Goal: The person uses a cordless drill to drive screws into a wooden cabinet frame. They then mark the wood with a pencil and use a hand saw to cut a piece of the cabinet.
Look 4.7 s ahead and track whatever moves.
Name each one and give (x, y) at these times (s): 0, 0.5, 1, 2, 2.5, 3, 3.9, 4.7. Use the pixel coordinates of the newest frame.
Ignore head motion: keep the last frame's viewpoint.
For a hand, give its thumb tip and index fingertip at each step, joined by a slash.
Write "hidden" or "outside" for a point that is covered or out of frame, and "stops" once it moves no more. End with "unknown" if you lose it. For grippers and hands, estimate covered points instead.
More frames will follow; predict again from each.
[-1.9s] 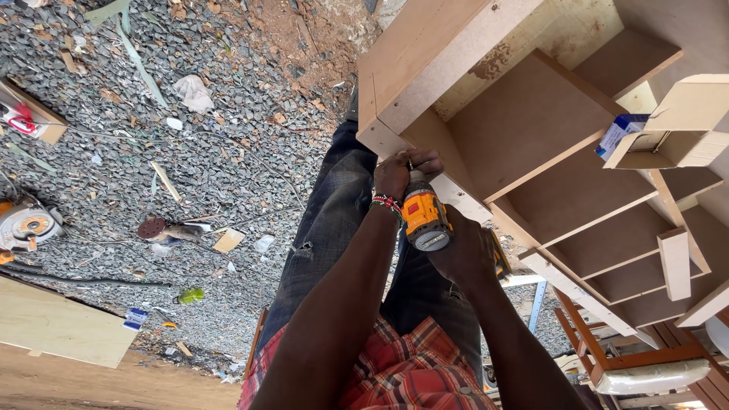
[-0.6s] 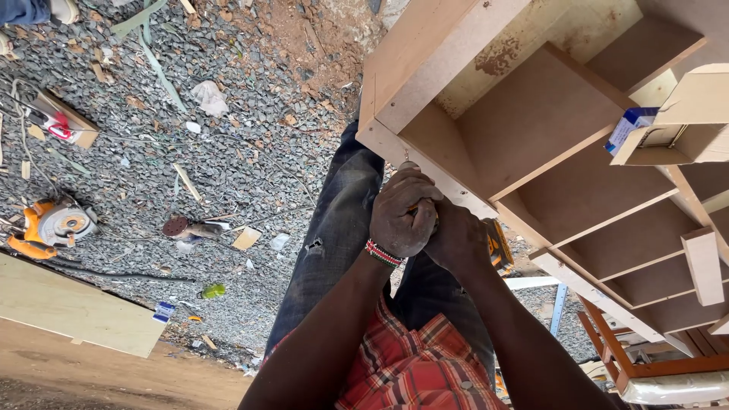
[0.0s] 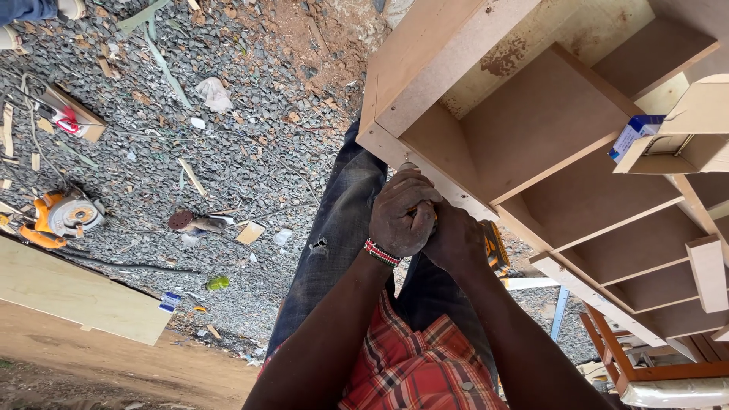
orange cordless drill: (437, 220) (432, 215) (428, 198) (431, 264) (428, 265) (427, 260) (419, 266) (417, 267)
left hand: (425, 199)/(441, 200) (422, 194)/(441, 193) (415, 178)/(432, 176) (390, 78)/(379, 47) (387, 99)/(371, 60) (376, 93)/(367, 49) (420, 17)/outside outside
right hand: (420, 212)/(427, 208) (421, 216)/(432, 209) (436, 203)/(442, 188) (427, 280)/(442, 258) (422, 278)/(438, 258) (423, 274)/(435, 259) (415, 278)/(427, 259) (415, 276)/(426, 260)

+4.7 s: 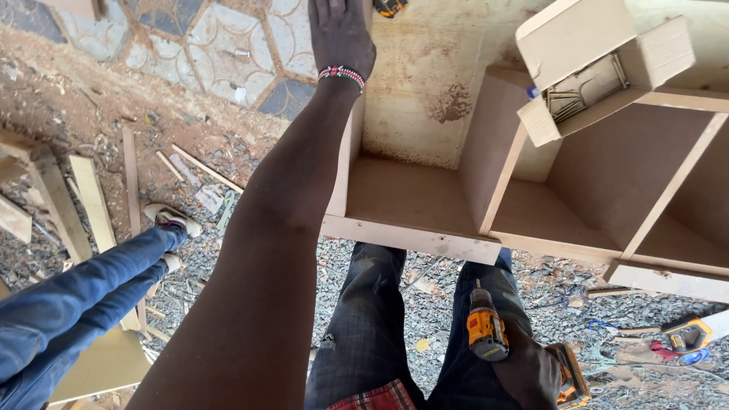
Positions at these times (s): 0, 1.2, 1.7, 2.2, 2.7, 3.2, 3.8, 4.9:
orange cordless drill: (486, 329) (488, 330) (489, 334) (488, 332) (481, 325) (466, 324) (463, 324) (479, 320)
right hand: (484, 341)/(497, 318) (482, 343)/(501, 317) (482, 344)/(503, 315) (482, 341)/(500, 316) (477, 340)/(493, 320) (465, 343)/(481, 320) (462, 341)/(477, 320) (477, 333)/(488, 323)

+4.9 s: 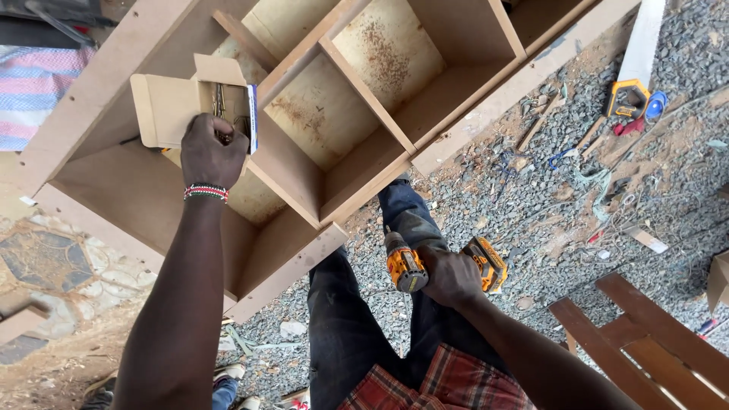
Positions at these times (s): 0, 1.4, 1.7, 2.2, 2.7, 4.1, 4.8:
orange cordless drill: (406, 265) (561, 237) (607, 209) (698, 105) outside outside outside
short MDF strip: outside outside outside outside outside (385, 94) outside
few brass screws: (222, 129) (384, 152) (403, 120) hidden hidden hidden hidden
left hand: (235, 137)/(225, 137) (390, 154)/(384, 146) (407, 112)/(405, 115) outside (430, 0)/(424, 7) (427, 68)/(426, 86) (617, 35)/(599, 45)
right hand: (405, 278)/(421, 258) (469, 258)/(467, 239) (501, 243)/(495, 227) (593, 190)/(590, 170) outside outside outside

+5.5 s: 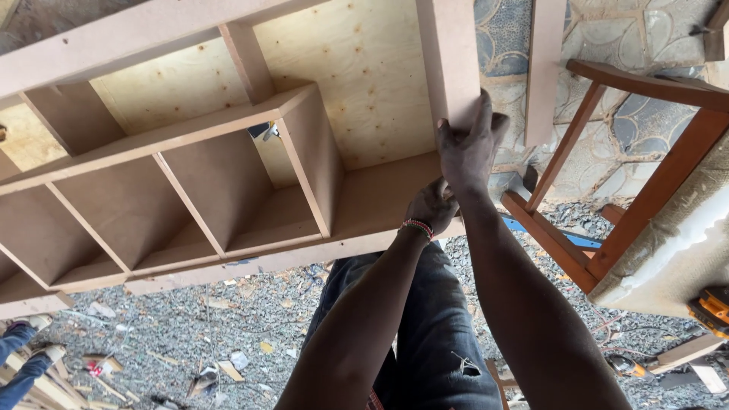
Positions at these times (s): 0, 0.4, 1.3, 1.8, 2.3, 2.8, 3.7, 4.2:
short MDF strip: (454, 68) (392, 86) (269, 143) (220, 106) stops
few brass screws: hidden hidden hidden (289, 231) (212, 242) hidden hidden hidden
left hand: (456, 201)/(456, 195) (449, 193)/(450, 186) (400, 184)/(396, 176) (286, 232)/(291, 222) (194, 238)/(215, 231) (77, 211)/(59, 206) (115, 196)/(120, 195) (168, 120)/(137, 100)
right hand: (442, 126)/(482, 93) (430, 122)/(466, 93) (387, 117)/(423, 91) (365, 186)/(372, 161) (216, 241)/(220, 244) (195, 209)/(173, 185) (270, 241)/(278, 227) (263, 161)/(257, 155)

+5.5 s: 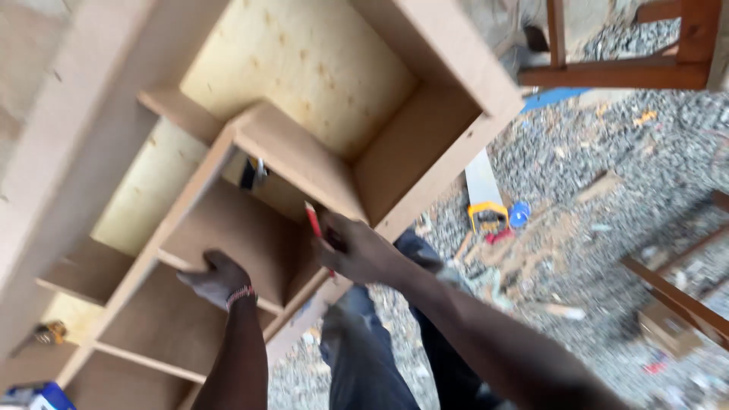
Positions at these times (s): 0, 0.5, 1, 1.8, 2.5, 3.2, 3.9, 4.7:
short MDF strip: (458, 51) (458, 51) (405, 62) (403, 70) (396, 69) (428, 71) (482, 89) (445, 95)
red pencil: (318, 231) (441, 207) (531, 179) (518, 133) (512, 137) (523, 147) (533, 147) (593, 155)
left hand: (207, 254)/(180, 261) (157, 235)/(119, 248) (418, 128)/(436, 100) (398, 150)/(411, 119) (390, 153)/(405, 120) (401, 159)/(420, 115) (358, 123)/(384, 77) (361, 123)/(385, 79)
right hand: (312, 242)/(324, 238) (428, 219)/(424, 211) (485, 194)/(492, 180) (450, 173)/(477, 146) (445, 175)/(471, 147) (449, 175)/(480, 151) (465, 179)/(487, 156) (564, 155)/(537, 156)

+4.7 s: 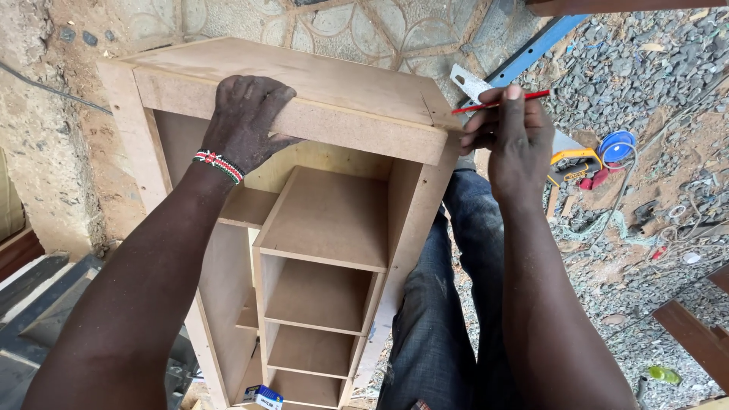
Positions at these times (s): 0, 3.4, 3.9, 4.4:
short MDF strip: (298, 116) hidden hidden (382, 102)
red pencil: (501, 102) (433, 156) (446, 160) (473, 150)
right hand: (509, 89)/(480, 101) (407, 121)/(423, 130) (413, 128)/(434, 135) (446, 120)/(446, 100)

